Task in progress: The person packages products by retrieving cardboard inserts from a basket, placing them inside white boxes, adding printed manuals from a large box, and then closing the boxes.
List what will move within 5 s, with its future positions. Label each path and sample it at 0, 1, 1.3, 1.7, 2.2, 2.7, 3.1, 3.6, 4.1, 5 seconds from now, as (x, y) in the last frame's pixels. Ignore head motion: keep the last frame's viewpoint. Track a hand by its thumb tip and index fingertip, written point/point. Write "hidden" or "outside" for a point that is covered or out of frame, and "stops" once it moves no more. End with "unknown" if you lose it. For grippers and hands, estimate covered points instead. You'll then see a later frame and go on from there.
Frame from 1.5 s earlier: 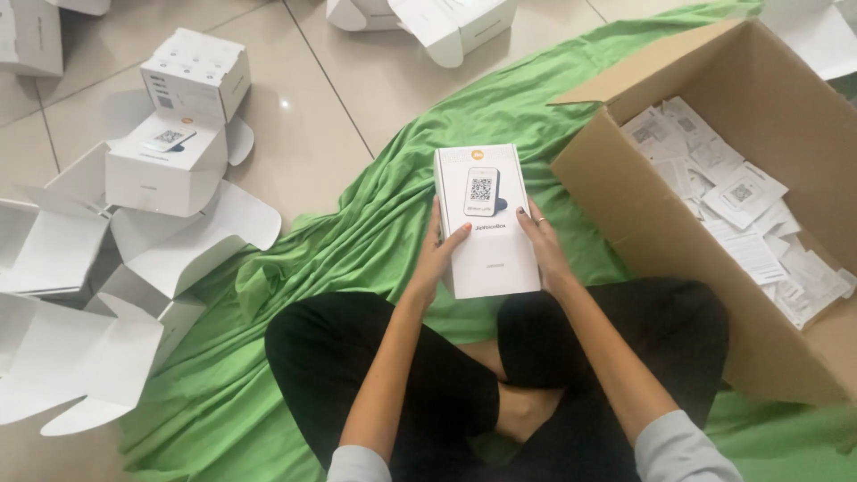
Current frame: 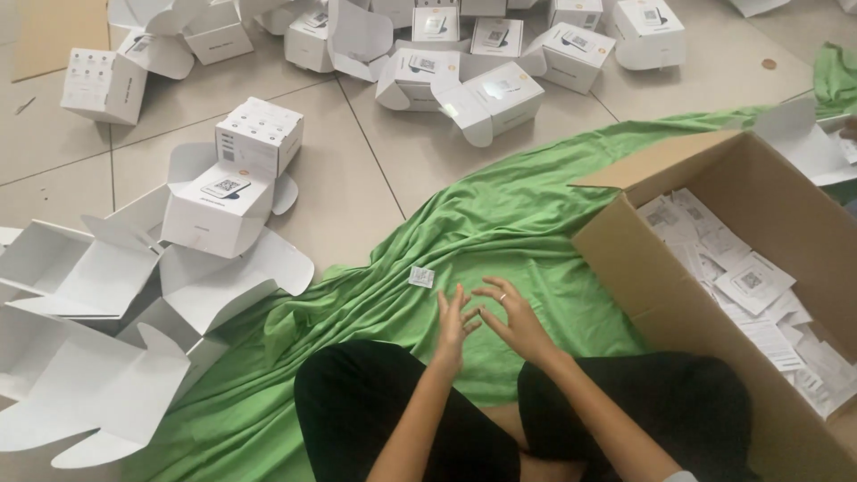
open white box with hinged lid: (225, 288) (225, 288) (225, 288) (225, 288) (225, 288) (225, 288) (225, 288) (220, 258) (151, 301) (511, 238)
left hand: (457, 284)/(437, 286) (421, 321)/(385, 290) outside outside outside outside (268, 284)/(253, 253) (234, 283)/(244, 277) (147, 214)/(129, 194) (487, 285)/(466, 252)
right hand: (481, 312)/(475, 291) (484, 325)/(482, 307) (327, 409)/(311, 390) outside outside outside (338, 307)/(328, 275) (267, 310)/(251, 267) (281, 271)/(308, 214) (529, 276)/(552, 242)

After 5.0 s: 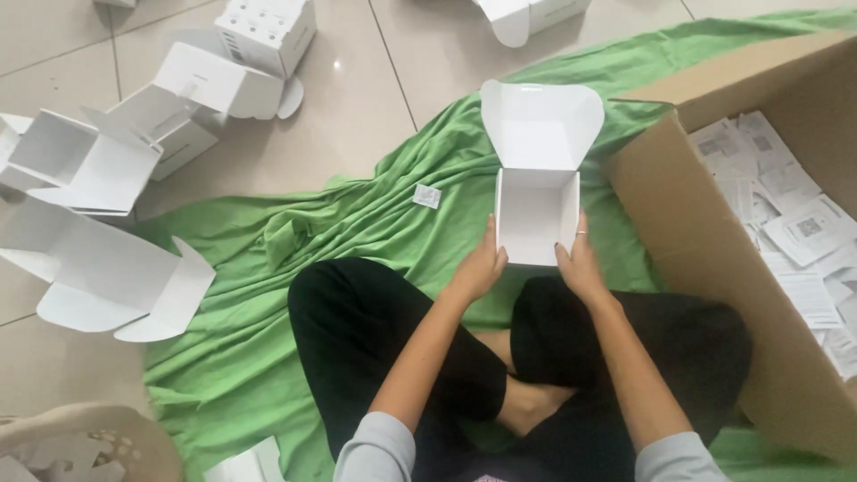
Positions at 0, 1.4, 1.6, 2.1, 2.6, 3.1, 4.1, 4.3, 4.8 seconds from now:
open white box with hinged lid: (538, 201) (556, 216) stops
bunch of printed manuals: (810, 228) (810, 228) (810, 228) (810, 228) (797, 242) (762, 269) (754, 256) (771, 253) (777, 262)
left hand: (509, 250)/(489, 214) (517, 246)/(504, 209) (532, 236)/(525, 201) (758, 248)/(766, 228) (750, 271)/(773, 225) (750, 273)/(749, 251) (751, 247)/(741, 231) (757, 249)/(751, 234) (767, 256)/(776, 244)
right hand: (555, 243)/(584, 206) (630, 220)/(658, 182) (805, 219)/(836, 192) (750, 309)/(813, 303) (812, 269)/(819, 262) (758, 296)/(782, 295) (779, 308)/(793, 301) (733, 319)/(770, 301) (820, 295)/(808, 294)

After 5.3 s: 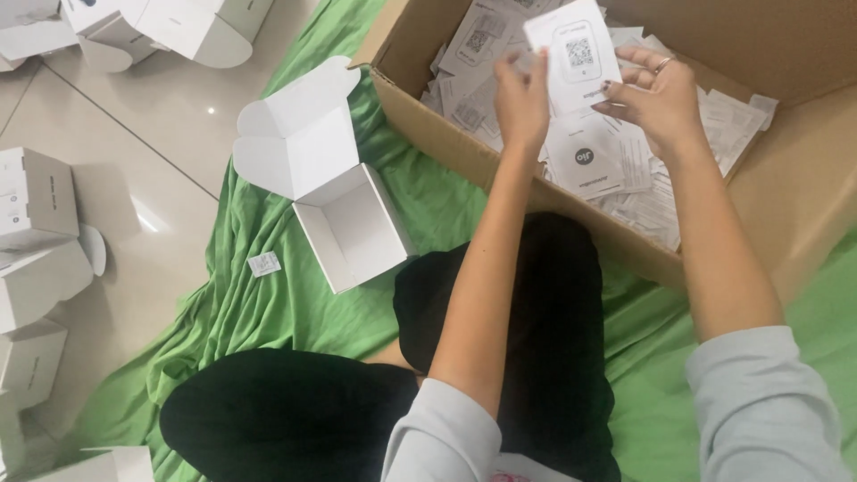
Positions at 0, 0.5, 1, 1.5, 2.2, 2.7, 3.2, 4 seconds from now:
bunch of printed manuals: (573, 56) (558, 65) (548, 50) (549, 48) (550, 55) (553, 67) (541, 76) (536, 73)
left hand: (534, 62)/(513, 61) (543, 69)/(521, 36) (541, 67)/(523, 43) (539, 69)/(523, 46) (537, 72)/(520, 46) (537, 84)/(519, 62) (529, 83)/(512, 61) (525, 83)/(510, 63)
right hand: (614, 85)/(621, 50) (565, 167)/(595, 115) (605, 117)/(608, 92) (574, 142)/(635, 76) (628, 108)/(657, 85) (641, 112)/(651, 93) (574, 149)/(626, 85) (630, 110)/(621, 78)

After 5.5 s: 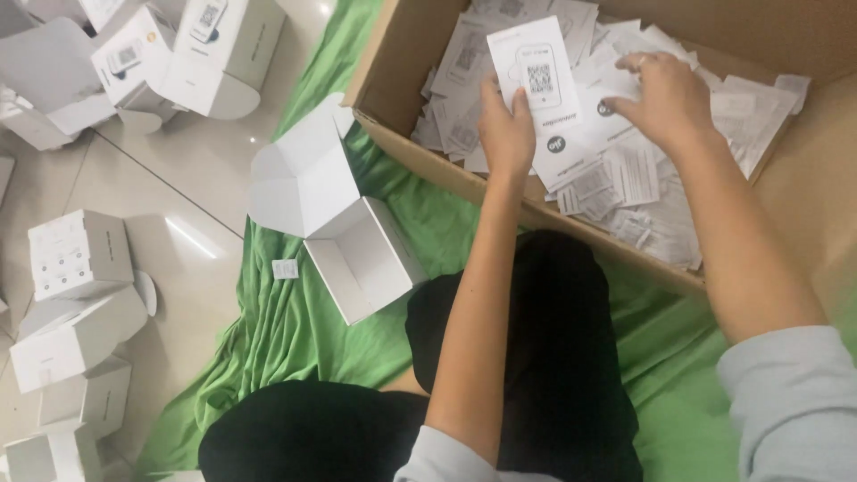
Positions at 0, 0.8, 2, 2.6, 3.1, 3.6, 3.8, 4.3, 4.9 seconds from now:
bunch of printed manuals: (533, 75) (542, 73) (574, 71) (551, 65) (564, 62) (563, 66) (540, 66) (519, 65) (542, 81)
left hand: (519, 85)/(501, 66) (521, 84)/(507, 67) (538, 74)/(542, 75) (534, 85)/(519, 76) (545, 73)/(532, 66) (544, 73)/(533, 65) (528, 72)/(518, 60) (504, 79)/(495, 66) (523, 86)/(516, 72)
right hand: (598, 115)/(615, 76) outside (596, 86)/(601, 63) (722, 70)/(722, 51) (725, 102)/(769, 68) (778, 20)/(808, 4) (737, 34)/(760, 33) (573, 160)/(569, 105) (598, 148)/(604, 123)

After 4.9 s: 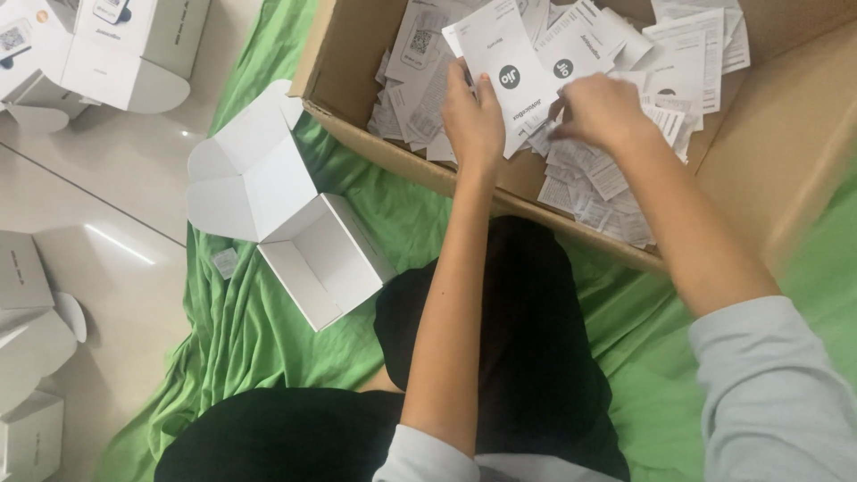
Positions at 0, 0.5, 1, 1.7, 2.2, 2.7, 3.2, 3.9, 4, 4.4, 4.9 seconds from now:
bunch of printed manuals: (502, 70) (524, 73) (527, 76) (371, 165) (329, 270) (346, 256) stops
small sticker packet: hidden hidden hidden (586, 29) (353, 231) (345, 247) (355, 216) (334, 239) hidden hidden hidden
left hand: (483, 75)/(474, 60) (501, 83)/(486, 65) (516, 82)/(486, 62) (360, 202)/(326, 184) (316, 282)/(293, 270) (333, 266)/(309, 254) (347, 260)/(325, 250) (340, 259)/(328, 249) (333, 264)/(321, 254) (220, 461)/(188, 460) outside
right hand: (556, 137)/(561, 112) (537, 156)/(546, 117) (530, 157)/(530, 111) (592, 39)/(588, 29) (371, 229)/(363, 221) (357, 253)/(349, 241) (369, 226)/(366, 216) (353, 240)/(341, 234) (348, 251)/(336, 245) (235, 427)/(216, 425) outside

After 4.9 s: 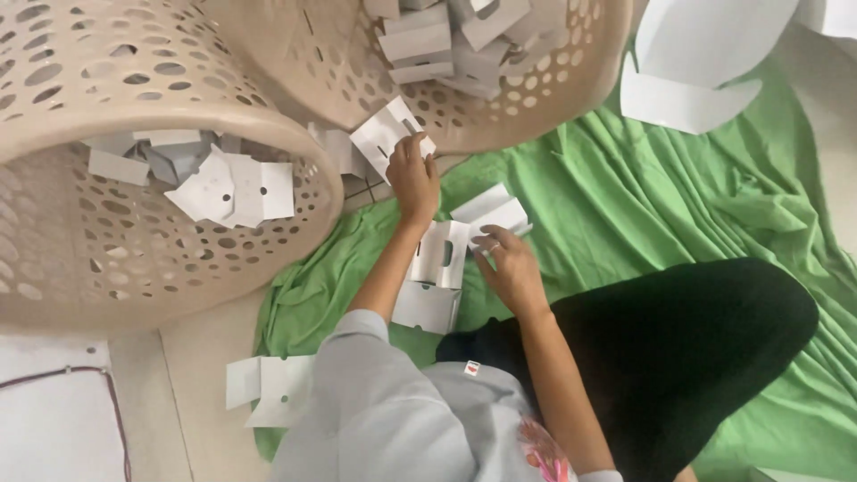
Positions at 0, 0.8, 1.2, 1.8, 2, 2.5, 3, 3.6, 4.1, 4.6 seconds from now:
white slotted cardboard insert: (391, 137) (493, 156) outside outside outside outside outside outside outside outside
left hand: (434, 154)/(426, 133) (479, 122)/(482, 108) (812, 158)/(803, 131) outside outside outside outside outside outside (823, 478)/outside
right hand: (481, 254)/(481, 237) (596, 247)/(608, 226) outside outside outside outside outside outside outside outside

